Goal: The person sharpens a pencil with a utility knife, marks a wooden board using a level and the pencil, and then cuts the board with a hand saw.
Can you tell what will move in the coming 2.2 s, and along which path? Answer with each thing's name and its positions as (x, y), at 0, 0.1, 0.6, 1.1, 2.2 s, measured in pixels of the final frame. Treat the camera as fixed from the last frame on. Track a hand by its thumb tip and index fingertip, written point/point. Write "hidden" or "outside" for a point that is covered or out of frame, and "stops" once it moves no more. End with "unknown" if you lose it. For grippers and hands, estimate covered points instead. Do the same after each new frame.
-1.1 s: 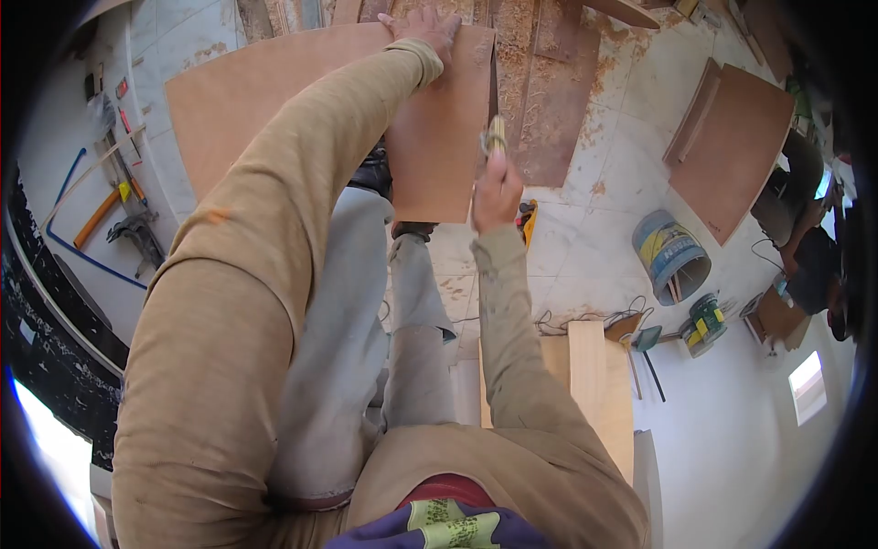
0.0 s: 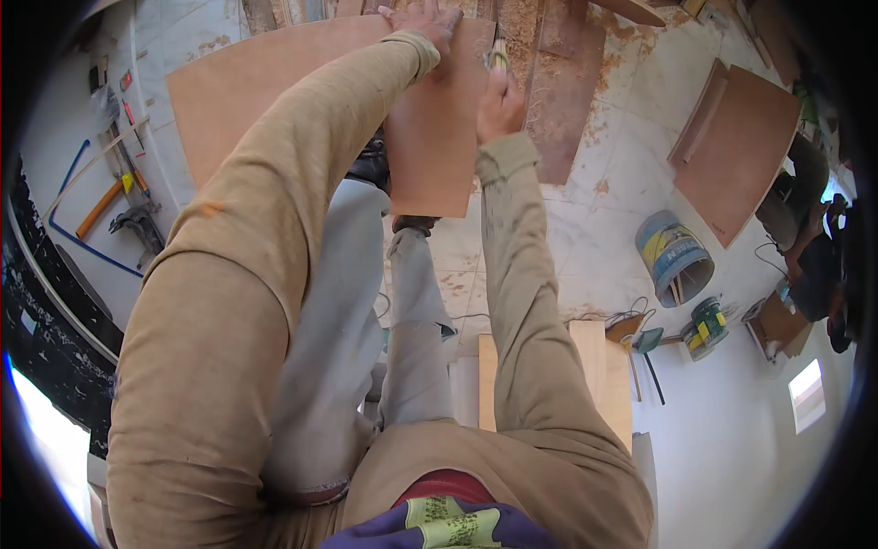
hand saw with yellow handle: (498, 52) (495, 131) (499, 27) (496, 142) (497, 74)
left hand: (433, 73)/(454, 11) (436, 75)/(457, 12) (439, 71)/(453, 10) (471, 20)/(454, 17) (470, 36)/(453, 16)
right hand: (496, 77)/(492, 74) (496, 164)/(493, 146) (497, 41)/(489, 46) (496, 169)/(492, 158) (496, 105)/(490, 102)

